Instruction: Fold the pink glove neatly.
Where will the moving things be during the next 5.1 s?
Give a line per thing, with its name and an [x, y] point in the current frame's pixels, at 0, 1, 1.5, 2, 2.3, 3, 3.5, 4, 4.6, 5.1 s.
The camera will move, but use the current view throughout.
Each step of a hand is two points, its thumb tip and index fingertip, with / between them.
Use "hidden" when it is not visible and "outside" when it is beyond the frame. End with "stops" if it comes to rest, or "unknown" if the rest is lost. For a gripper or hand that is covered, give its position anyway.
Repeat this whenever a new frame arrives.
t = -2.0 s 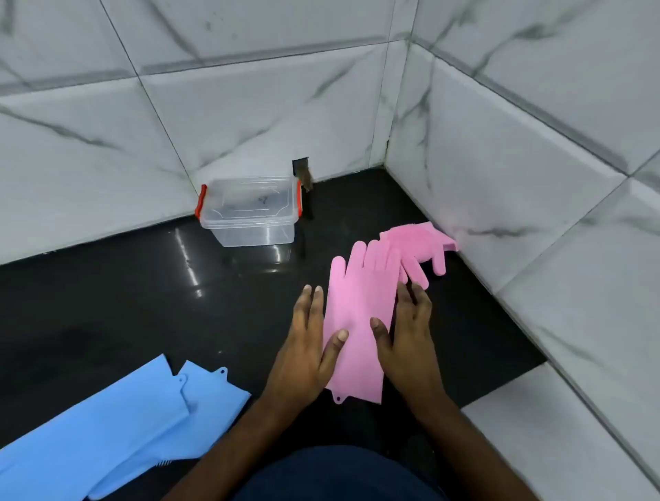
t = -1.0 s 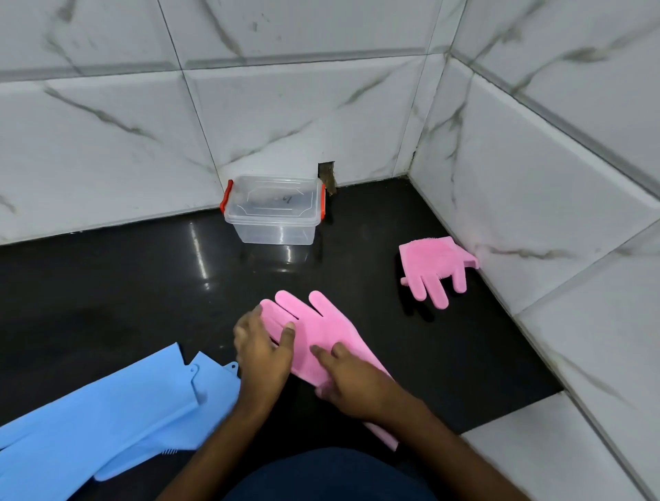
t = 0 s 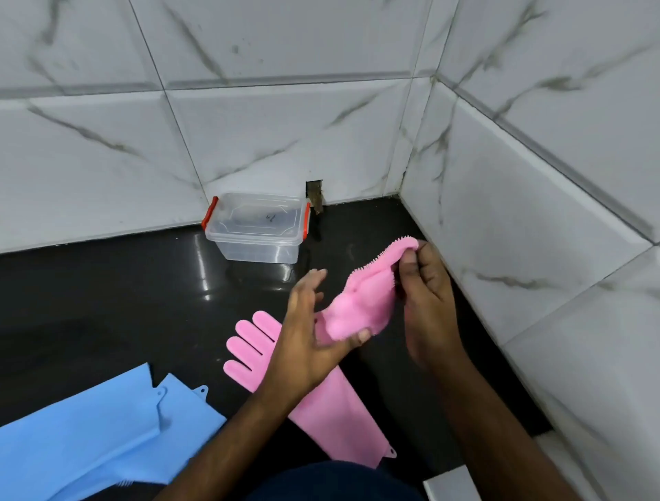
pink rubber glove: [363, 297] [322, 398] [263, 407] [298, 408] [300, 396] [296, 398] [310, 353] [307, 345] [311, 351] [302, 341]
left hand: [362, 332]/[329, 275] [322, 411]/[332, 433] [262, 342]/[274, 348] [265, 313]/[258, 320] [270, 320]/[255, 318] [273, 330]/[253, 303] [326, 412]/[325, 343] [305, 357]/[319, 342] [308, 387]/[320, 362] [307, 383]/[317, 368]
right hand: [404, 252]/[385, 259] [341, 346]/[330, 312] [290, 362]/[281, 340] [324, 385]/[320, 385] [327, 386]/[336, 381] [317, 368]/[331, 361] [340, 331]/[351, 327] [368, 358]/[346, 349] [359, 368]/[342, 363] [354, 347]/[338, 338]

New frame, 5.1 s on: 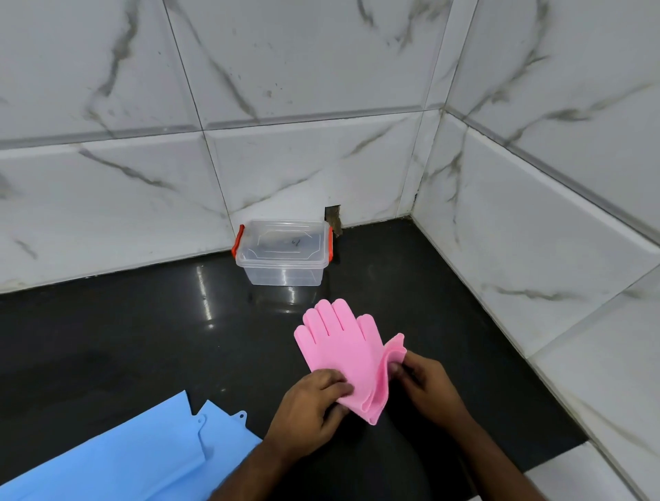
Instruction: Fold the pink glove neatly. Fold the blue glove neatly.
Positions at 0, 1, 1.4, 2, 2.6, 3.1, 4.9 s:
pink rubber glove: [351, 359] [367, 392] [357, 389] stops
blue rubber glove: [113, 457] [113, 457] [113, 457] [109, 478] [173, 312] [267, 368] [259, 452]
blue rubber glove: [222, 446] [222, 446] [222, 446] [222, 446] [222, 446] [222, 446] [287, 397]
left hand: [346, 403]/[353, 388] [365, 439]/[365, 409] [256, 439]/[263, 417] [172, 397]/[166, 415] [154, 369]/[164, 354] [221, 349]/[211, 334] [271, 340]/[264, 320]
right hand: [389, 364]/[375, 356] [445, 415]/[418, 422] [291, 423]/[270, 421] [231, 407]/[242, 407] [166, 271]/[163, 268] [307, 400]/[316, 386] unknown

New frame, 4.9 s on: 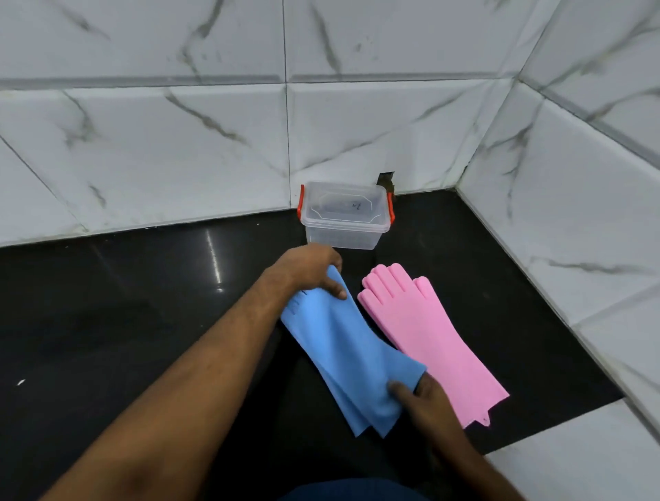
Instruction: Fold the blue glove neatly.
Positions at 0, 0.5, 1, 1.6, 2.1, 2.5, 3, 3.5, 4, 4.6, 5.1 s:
blue rubber glove: [349, 349] [346, 358] [339, 354] [340, 348] [335, 353] [343, 356] [339, 363] [339, 347] [337, 335] [338, 345] [333, 338]
left hand: [346, 295]/[334, 278] [362, 285]/[341, 280] [326, 276]/[314, 275] [321, 265]/[313, 267] [315, 267]/[304, 263] [326, 269]/[317, 265] [369, 319]/[361, 319] [364, 341]/[364, 327] [295, 308]/[328, 309] [330, 326]/[309, 312] [337, 354]/[294, 315]

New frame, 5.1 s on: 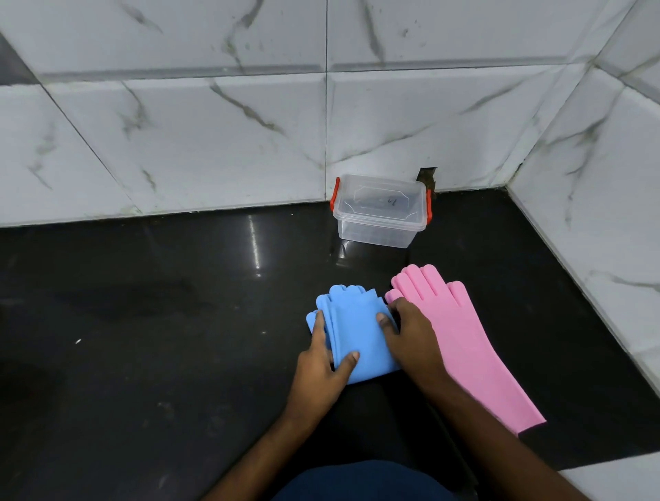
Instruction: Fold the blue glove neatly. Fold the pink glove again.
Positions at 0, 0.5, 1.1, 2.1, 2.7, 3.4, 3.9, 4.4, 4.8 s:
pink rubber glove: [464, 343] [464, 343] [464, 343] [491, 346] [491, 324] [471, 347] [466, 348] [468, 351] [469, 345]
blue rubber glove: [356, 335] [348, 334] [367, 348] [365, 340] stops
left hand: [357, 352]/[318, 308] [333, 339]/[294, 312] [347, 337]/[312, 311] [467, 417]/[477, 374] [470, 371]/[472, 353] [440, 331]/[422, 298] [448, 352]/[431, 317] [446, 340]/[426, 299] [445, 309]/[426, 285]
right hand: [379, 314]/[385, 310] [365, 316]/[380, 290] [383, 326]/[394, 302] [499, 376]/[497, 353] [501, 353]/[500, 342] [470, 323]/[476, 312] [464, 338]/[492, 317] [467, 323]/[473, 318] [472, 315]/[492, 295]

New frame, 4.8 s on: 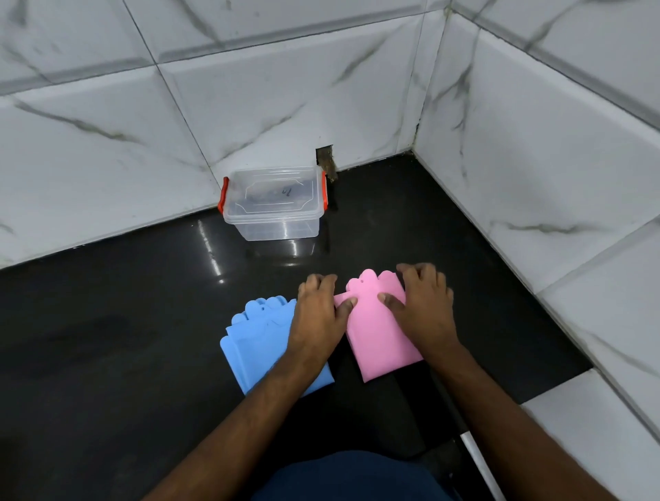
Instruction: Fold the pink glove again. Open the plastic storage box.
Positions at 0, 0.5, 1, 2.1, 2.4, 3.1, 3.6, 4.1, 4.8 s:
clear plastic box with red latches: [274, 213] [274, 213] [277, 206] [421, 269] [388, 277] [230, 417] [236, 472] [199, 461] [200, 485]
clear plastic lid: [273, 193] [273, 193] [274, 191] [423, 266] [389, 274] [206, 428] [202, 488] [159, 478] outside
left hand: [351, 295]/[332, 273] [303, 272]/[284, 249] [248, 199]/[208, 196] [356, 239]/[350, 259] [301, 249]/[312, 276] [96, 423]/[118, 454] [108, 458]/[132, 448] [28, 464]/[79, 441] [43, 449]/[138, 450]
right hand: [382, 293]/[400, 268] [323, 262]/[332, 238] [306, 195]/[321, 188] [514, 264]/[495, 291] [472, 260]/[446, 284] [277, 376]/[266, 393] [277, 439]/[276, 475] [241, 413]/[231, 432] [192, 440]/[199, 414]

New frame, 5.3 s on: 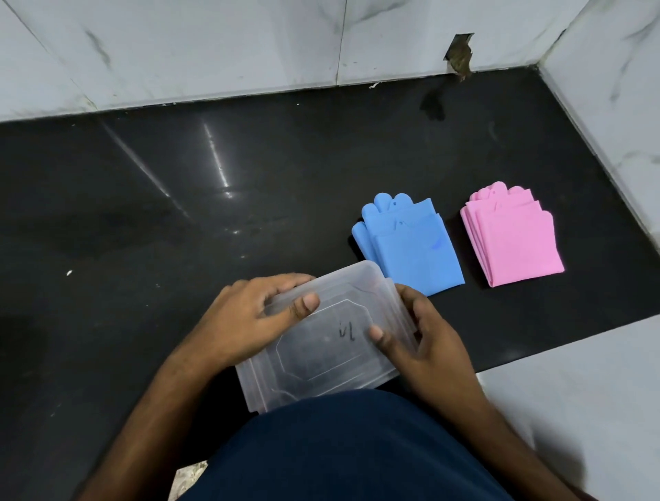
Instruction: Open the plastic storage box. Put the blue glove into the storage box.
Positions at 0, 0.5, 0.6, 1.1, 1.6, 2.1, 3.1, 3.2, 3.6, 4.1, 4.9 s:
blue rubber glove: [409, 246] [409, 246] [409, 246] [409, 246] [409, 246] [409, 246] [409, 246] [409, 246] [409, 246] [420, 256] [444, 246]
clear plastic box with red latches: [325, 343] [316, 335] [321, 331] [319, 320] stops
clear plastic lid: [325, 339] [320, 327] [324, 325] [330, 348] [363, 299] [340, 239] [306, 152] [303, 151] [311, 155] stops
left hand: [316, 294]/[328, 284] [301, 265]/[322, 272] [293, 254]/[310, 274] [279, 263]/[291, 269] [248, 288]/[276, 250] [314, 246]/[243, 200] [275, 179]/[261, 181] [279, 181]/[260, 184] [385, 196]/[366, 176] [408, 236]/[387, 216] [419, 223]/[397, 213]
right hand: [369, 326]/[387, 284] [360, 334]/[382, 284] [365, 322]/[392, 284] [391, 296]/[392, 295] [456, 268]/[438, 260] [382, 278]/[364, 272] [350, 165]/[351, 148] [349, 166]/[349, 150] [412, 200]/[422, 177] [412, 242]/[431, 231] [423, 216]/[415, 179]

